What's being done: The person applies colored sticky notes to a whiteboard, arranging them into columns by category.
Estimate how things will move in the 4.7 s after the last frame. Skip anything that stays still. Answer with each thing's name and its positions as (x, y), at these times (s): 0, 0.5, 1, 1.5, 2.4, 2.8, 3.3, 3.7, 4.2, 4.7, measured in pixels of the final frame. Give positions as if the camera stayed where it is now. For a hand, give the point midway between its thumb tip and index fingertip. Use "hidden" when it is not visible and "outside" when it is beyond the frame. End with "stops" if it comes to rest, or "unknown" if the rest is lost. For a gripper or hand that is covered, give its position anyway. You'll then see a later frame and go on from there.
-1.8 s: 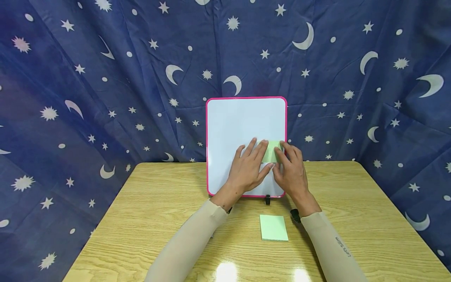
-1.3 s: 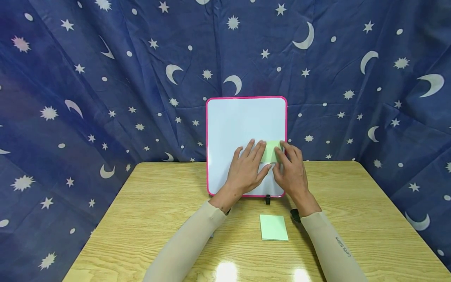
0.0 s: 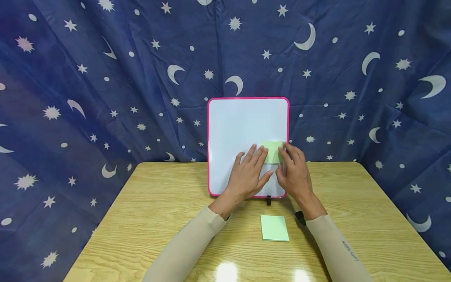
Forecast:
left hand: (268, 161) (267, 163) (264, 169) (264, 181) (264, 197) (264, 202) (264, 206) (265, 212) (266, 222) (265, 227)
right hand: (280, 156) (281, 157) (282, 165) (280, 173) (272, 185) (272, 189) (271, 198) (269, 205) (269, 214) (270, 222)

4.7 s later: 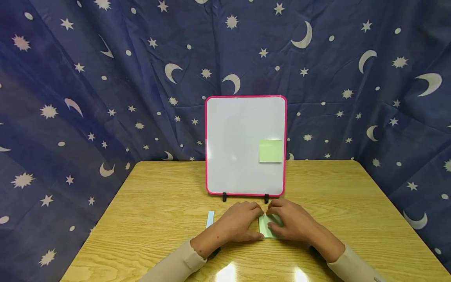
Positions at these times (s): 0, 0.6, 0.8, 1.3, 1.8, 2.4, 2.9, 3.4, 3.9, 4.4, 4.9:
right hand: (267, 220) (265, 228) (265, 228) (264, 230) (264, 229) (267, 227) (272, 225) (268, 222) (269, 222) stops

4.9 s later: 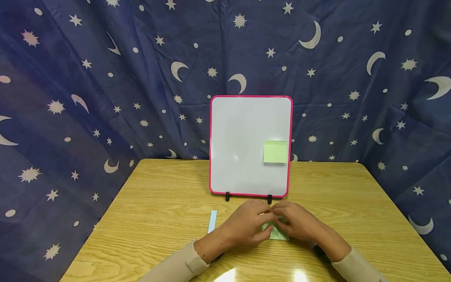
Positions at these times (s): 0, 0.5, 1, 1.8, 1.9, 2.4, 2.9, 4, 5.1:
left hand: (273, 224) (276, 236) (272, 240) stops
right hand: (271, 220) (269, 220) (270, 219) (271, 218) (271, 218) (276, 219) (276, 218) (276, 215) (275, 211)

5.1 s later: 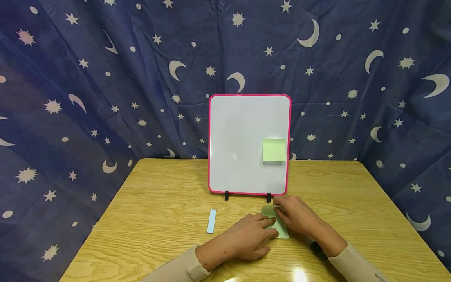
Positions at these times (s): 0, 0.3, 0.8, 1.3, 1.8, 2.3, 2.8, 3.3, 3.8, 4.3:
light green sticky note: (271, 211) (271, 208) (273, 196) (273, 193) (274, 191) (274, 187) (274, 184) (273, 181) (273, 178) (273, 176)
right hand: (274, 210) (275, 208) (278, 200) (277, 196) (283, 193) (283, 190) (281, 187) (281, 184) (281, 182) (280, 180)

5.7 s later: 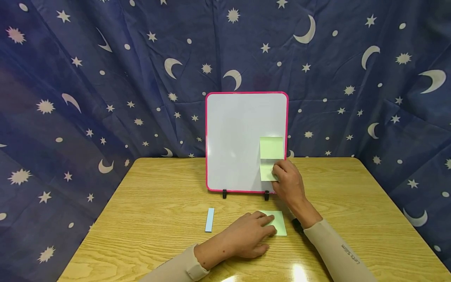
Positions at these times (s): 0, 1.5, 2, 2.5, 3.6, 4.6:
right hand: (276, 175) (276, 176) (275, 177) (274, 178) (272, 184) (275, 185)

